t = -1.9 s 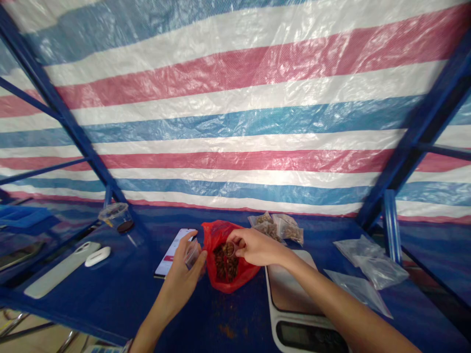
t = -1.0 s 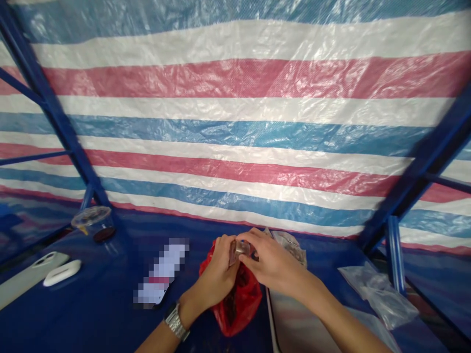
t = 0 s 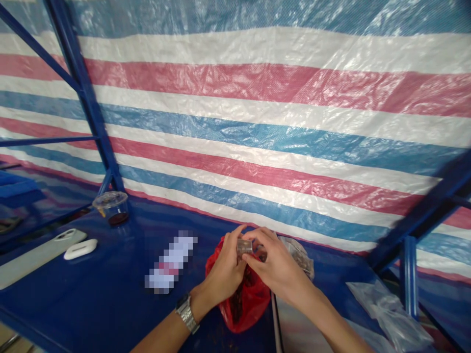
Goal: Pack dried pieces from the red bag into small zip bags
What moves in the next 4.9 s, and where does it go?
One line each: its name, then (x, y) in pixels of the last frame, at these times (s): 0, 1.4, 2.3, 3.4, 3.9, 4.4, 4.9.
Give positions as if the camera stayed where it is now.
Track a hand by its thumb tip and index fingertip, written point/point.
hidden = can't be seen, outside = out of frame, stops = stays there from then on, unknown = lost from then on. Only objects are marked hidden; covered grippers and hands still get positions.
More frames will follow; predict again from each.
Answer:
red plastic bag of dried pieces: (241, 294) (241, 294) (241, 294) (250, 293) (250, 290) (245, 294) (244, 300)
small clear scoop cup: (247, 247) (266, 251) (241, 281) (240, 273) (244, 274) (245, 275) (258, 242)
small clear zip bag: (239, 251) (247, 258) (214, 315) (207, 290) (205, 282) (199, 283) (232, 250)
left hand: (245, 254)/(245, 227) (259, 273)/(261, 260) (220, 322)/(215, 317) (228, 299)/(228, 290) (230, 293)/(221, 288) (222, 283)/(221, 280) (244, 253)/(245, 248)
right hand: (247, 253)/(241, 243) (265, 263)/(260, 252) (253, 288)/(237, 284) (255, 282)/(241, 268) (252, 287)/(239, 277) (251, 288)/(239, 274) (261, 252)/(250, 236)

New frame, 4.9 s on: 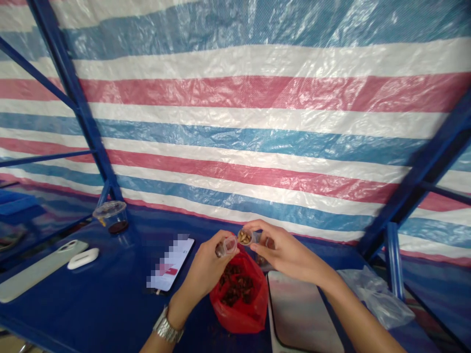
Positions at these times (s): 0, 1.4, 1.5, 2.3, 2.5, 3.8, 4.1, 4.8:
small clear scoop cup: (249, 237) (256, 251) (248, 265) (232, 266) (233, 270) (240, 262) (234, 290) (234, 290)
small clear zip bag: (226, 247) (220, 251) (218, 253) (216, 242) (213, 240) (215, 247) (229, 253) (301, 291)
left hand: (237, 249)/(238, 244) (221, 240)/(229, 236) (224, 239)/(229, 239) (223, 238)/(221, 233) (220, 238)/(218, 232) (210, 233)/(218, 229) (217, 241)/(230, 231) (230, 254)/(232, 238)
right hand: (251, 246)/(242, 232) (258, 254)/(245, 249) (254, 268)/(244, 268) (236, 269)/(228, 263) (237, 276)/(226, 271) (242, 266)/(233, 256) (229, 265)/(229, 247) (300, 288)/(299, 283)

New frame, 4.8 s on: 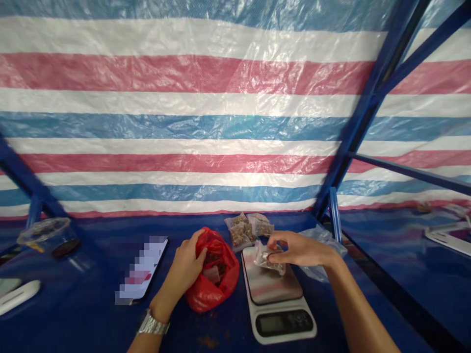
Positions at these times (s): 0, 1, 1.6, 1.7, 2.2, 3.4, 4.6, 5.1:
red plastic bag of dried pieces: (213, 271) (202, 245) (208, 243) (208, 243) (206, 244) (211, 251) stops
small clear zip bag: (270, 259) hidden (272, 261) (272, 261) (272, 261) hidden (264, 258) (261, 250)
left hand: (206, 245)/(206, 229) (181, 234)/(173, 224) (194, 241)/(202, 243) (193, 240)/(200, 244) (190, 240)/(198, 243) (205, 260)/(208, 273) unknown
right hand: (267, 257)/(267, 253) (236, 250)/(223, 249) (222, 286)/(227, 279) (223, 287)/(227, 278) (225, 286)/(226, 278) (229, 239)/(220, 238) (259, 272)/(253, 248) (258, 256)/(255, 247)

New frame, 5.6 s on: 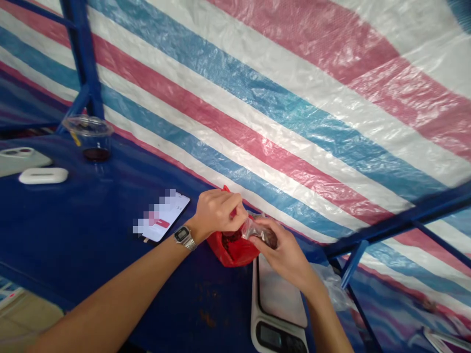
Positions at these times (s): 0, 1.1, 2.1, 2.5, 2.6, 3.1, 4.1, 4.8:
small clear zip bag: (261, 234) (261, 236) (288, 274) (288, 274) (288, 275) (280, 265) (278, 234) (276, 240)
left hand: (237, 202)/(237, 212) (236, 205)/(236, 215) (240, 205)/(240, 215) (242, 206)/(242, 214) (242, 206)/(242, 214) (246, 210)/(244, 220) (268, 234)/(266, 230) (273, 229)/(269, 233)
right hand: (253, 238)/(253, 225) (254, 236)/(253, 222) (309, 240)/(303, 238) (292, 256)/(288, 249) (288, 265)/(285, 252) (276, 273)/(275, 255) (272, 245)/(280, 222) (287, 234)/(278, 237)

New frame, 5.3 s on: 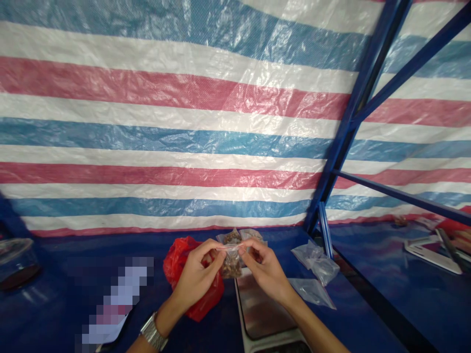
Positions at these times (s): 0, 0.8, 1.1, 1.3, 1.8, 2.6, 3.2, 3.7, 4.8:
red plastic bag of dried pieces: (187, 273) (187, 273) (187, 273) (187, 273) (187, 273) (187, 273) (200, 274) (201, 266) (191, 258)
small clear zip bag: (233, 261) (235, 265) (234, 266) (235, 265) (235, 265) (276, 233) (277, 244) stops
small clear zip bag: (307, 254) (307, 254) (307, 254) (307, 254) (307, 254) (307, 254) (307, 254) (307, 254) (288, 228)
left hand: (226, 252)/(227, 255) (230, 255)/(229, 261) (230, 255)/(230, 262) (231, 255)/(231, 261) (232, 259)/(231, 263) (222, 248)/(226, 247) (193, 258)/(197, 268) (179, 278)/(198, 257) (221, 265)/(229, 259)
right hand: (239, 250)/(236, 253) (237, 254)/(238, 256) (237, 255)/(237, 257) (237, 253)/(237, 256) (235, 255)/(236, 263) (275, 225)/(273, 226) (221, 303)/(213, 272) (224, 278)/(226, 278) (288, 225)/(283, 222)

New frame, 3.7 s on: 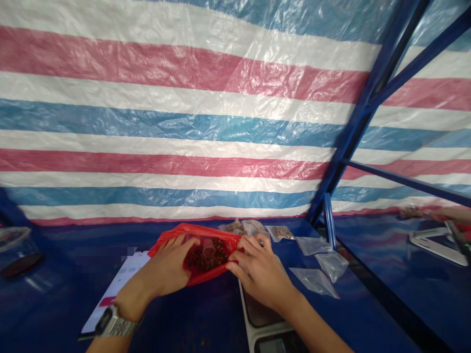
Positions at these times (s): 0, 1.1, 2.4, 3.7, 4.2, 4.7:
red plastic bag of dried pieces: (204, 254) (194, 245) (194, 245) (206, 244) (209, 243) (210, 242)
small clear scoop cup: (208, 247) hidden hidden hidden (215, 245) (217, 239)
small clear zip bag: (313, 245) (294, 216) (191, 245) (196, 260) (191, 248) (189, 248)
left hand: (182, 264)/(201, 244) (224, 253)/(232, 247) (195, 250)/(198, 234) (188, 263)/(199, 254) (203, 250)/(204, 252) (205, 259)/(204, 248)
right hand: (227, 266)/(230, 266) (293, 214)/(288, 211) unknown

